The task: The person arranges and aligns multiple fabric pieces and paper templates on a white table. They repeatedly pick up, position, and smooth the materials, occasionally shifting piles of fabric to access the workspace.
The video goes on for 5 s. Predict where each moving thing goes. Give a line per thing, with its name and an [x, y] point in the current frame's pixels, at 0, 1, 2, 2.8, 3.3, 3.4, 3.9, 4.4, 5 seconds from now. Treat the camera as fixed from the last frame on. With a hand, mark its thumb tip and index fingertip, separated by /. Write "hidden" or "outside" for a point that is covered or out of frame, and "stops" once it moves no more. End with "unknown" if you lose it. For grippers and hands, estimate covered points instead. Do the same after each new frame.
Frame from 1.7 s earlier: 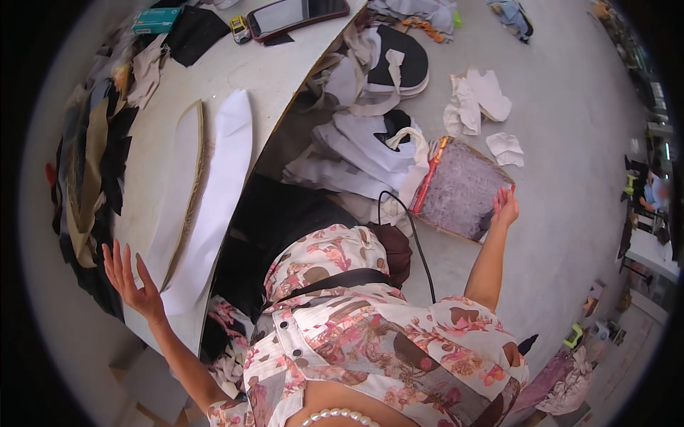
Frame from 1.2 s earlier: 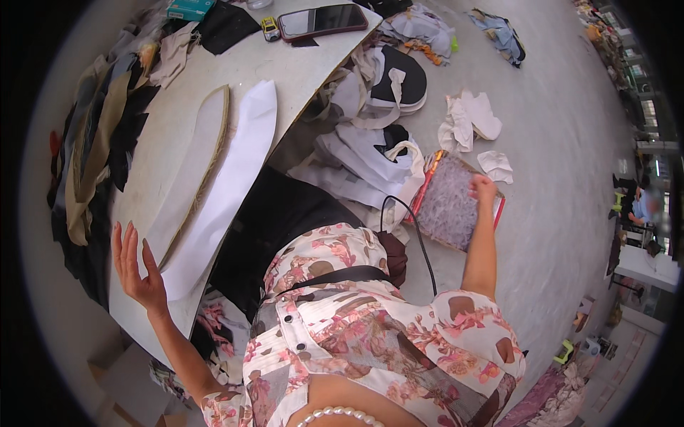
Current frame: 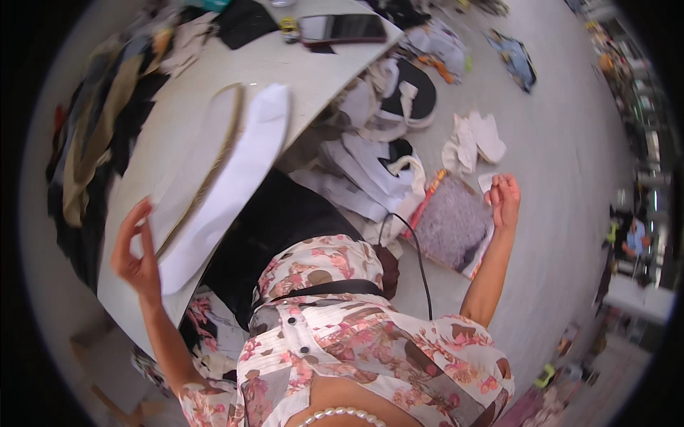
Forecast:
curved tan fabric stack with grey paper template: [201, 169] [201, 169] [200, 191] [169, 201] [164, 210] stops
thin white fabric tie strip: [486, 196] [244, 89] [251, 80] [209, 82] [184, 111] [182, 111] [164, 149] [191, 126] [218, 123]
left hand: [145, 222]/[143, 203] [151, 119]/[146, 106] [247, 117]/[228, 107] [212, 88]/[209, 84] [175, 115]/[175, 109] [174, 114]/[174, 112] [158, 144]/[164, 139] [186, 112]/[188, 125] [216, 126]/[218, 122]
right hand: [501, 178]/[500, 177] [248, 83]/[253, 86] [257, 73]/[263, 74] [256, 119]/[254, 114] [256, 120]/[258, 112] [258, 120]/[257, 112] [266, 125]/[268, 125] [243, 141]/[258, 132] [191, 84]/[209, 96]

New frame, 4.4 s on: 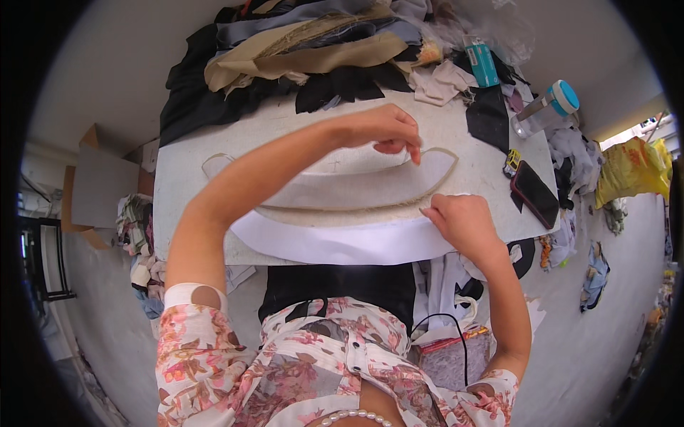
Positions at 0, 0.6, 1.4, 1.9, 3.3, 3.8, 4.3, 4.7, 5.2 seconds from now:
thin white fabric tie strip: [407, 158] [427, 180] [432, 173] [431, 176] [429, 181] [427, 190] [430, 186] [432, 170] [426, 176]
left hand: [418, 147]/[406, 155] [425, 181]/[427, 178] [418, 171]/[416, 168] [414, 171]/[418, 168] [419, 191]/[423, 185] [424, 187]/[420, 182] [416, 179]/[426, 176] [412, 175]/[420, 171] [402, 174]/[409, 173]
right hand: [429, 209]/[441, 213] [444, 139]/[437, 154] [437, 182]/[432, 186] [436, 177]/[431, 167] [434, 188]/[431, 179] [440, 206]/[438, 202] [438, 194]/[441, 199] [432, 178]/[430, 167] [442, 180]/[441, 178]

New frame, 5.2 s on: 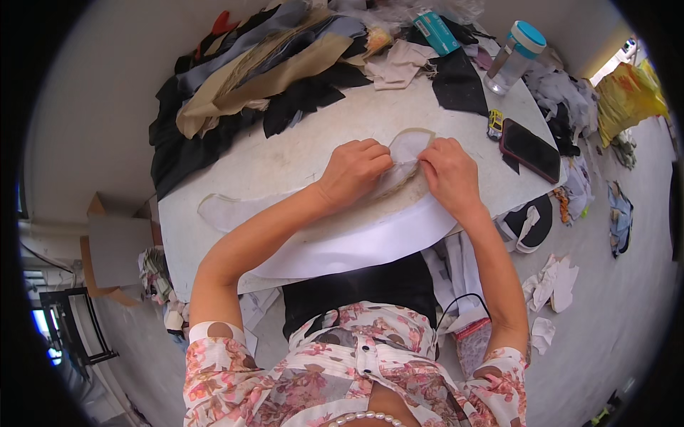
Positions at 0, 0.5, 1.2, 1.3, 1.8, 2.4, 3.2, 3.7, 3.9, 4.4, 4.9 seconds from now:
thin white fabric tie strip: hidden hidden hidden hidden hidden [528, 352] [540, 337] [357, 168] [294, 123] [220, 197] [216, 184]
left hand: [381, 168]/[387, 165] [387, 179]/[407, 149] [365, 163]/[379, 120] [348, 145]/[360, 107] [289, 129]/[299, 112] [274, 131]/[284, 116] [281, 191]/[289, 181] [363, 146]/[375, 127] [284, 129]/[297, 142] [223, 157]/[228, 170] [200, 199]/[196, 201]
right hand: [424, 162]/[423, 160] [471, 165]/[470, 142] [491, 329]/[492, 330] [495, 322]/[497, 324] [505, 325]/[502, 327] [542, 348]/[540, 348] [545, 326]/[545, 328] [383, 128]/[387, 123] [349, 66]/[350, 63] [222, 153]/[227, 148] [227, 168]/[239, 165]

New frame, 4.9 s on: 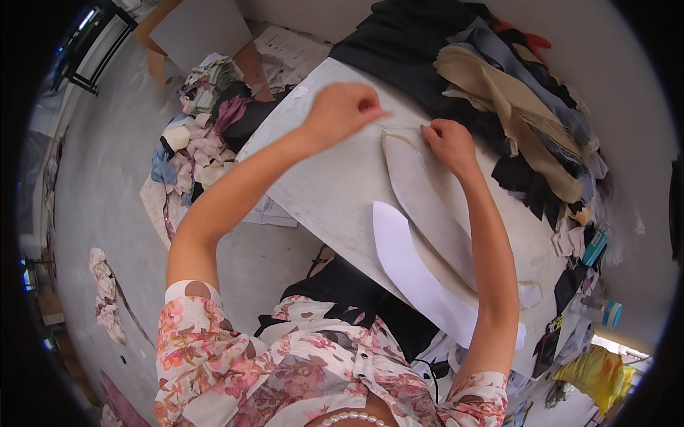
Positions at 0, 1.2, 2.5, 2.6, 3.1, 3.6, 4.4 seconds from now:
curved tan fabric stack with grey paper template: [433, 219] [435, 222] [442, 240] stops
thin white fabric tie strip: [404, 128] [422, 160] [357, 193] [369, 189] [429, 177] [425, 187] [412, 188]
left hand: [385, 122]/[374, 114] [400, 144]/[400, 119] [332, 192]/[337, 189] [348, 194]/[347, 191] [409, 200]/[408, 200] [418, 184]/[422, 179] [408, 177]/[406, 170]
right hand: [423, 128]/[429, 138] [430, 169]/[436, 173] [453, 163]/[459, 168] [454, 161]/[462, 169] [445, 167]/[455, 174] [424, 146]/[427, 162] [431, 172]/[432, 177]

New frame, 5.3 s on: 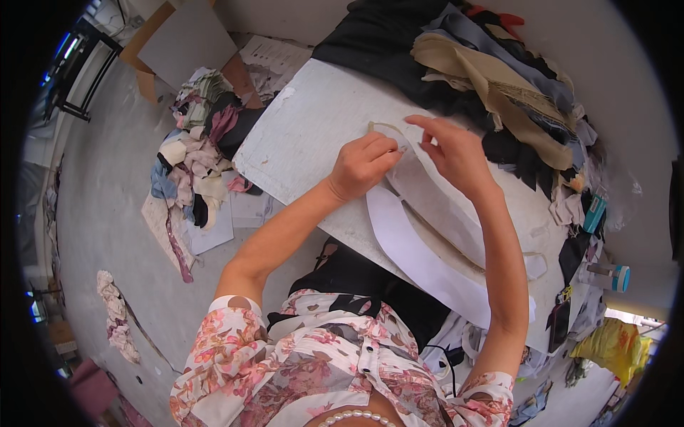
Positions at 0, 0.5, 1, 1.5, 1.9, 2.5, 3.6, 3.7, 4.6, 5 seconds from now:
thin white fabric tie strip: [404, 149] [408, 148] [403, 159] [423, 154] [400, 159] [413, 160] [409, 148] [409, 148] hidden hidden
left hand: [392, 159]/[395, 154] [392, 154]/[394, 153] [379, 167]/[374, 165] [408, 149]/[404, 158] [403, 166]/[408, 158] [406, 157]/[401, 152] [397, 150]/[401, 148] [397, 150]/[401, 149] [391, 170]/[408, 142] [390, 178]/[411, 143]
right hand: [425, 145]/[414, 131] [420, 143]/[414, 136] [441, 156]/[442, 158] [445, 160]/[447, 163] [419, 166]/[418, 163] [430, 175]/[427, 170] [416, 151]/[410, 146] [416, 151]/[410, 146] [493, 163]/[493, 143] [523, 252]/[530, 237]

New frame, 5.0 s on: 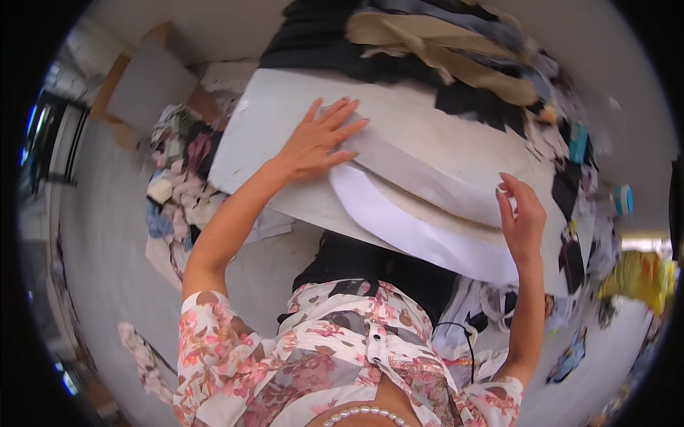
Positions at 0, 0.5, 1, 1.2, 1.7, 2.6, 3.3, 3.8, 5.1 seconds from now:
thin white fabric tie strip: hidden hidden [513, 167] [516, 164] [514, 163] [487, 140] [505, 159] [472, 137] [483, 155]
left hand: [348, 159]/[358, 121] [332, 131]/[338, 96] [421, 152]/[432, 146] [470, 156]/[490, 140] [503, 155]/[495, 159] [511, 221]/[512, 196] [524, 153]/[525, 138] [460, 128]/[461, 125] [474, 161]/[465, 159]
right hand: [502, 191]/[504, 173] [559, 265]/[560, 262] [527, 180]/[531, 183] [523, 167]/[525, 167] [530, 177]/[528, 180] [515, 156]/[514, 157] [483, 218]/[490, 221] [484, 220]/[490, 223] [467, 214]/[475, 223]

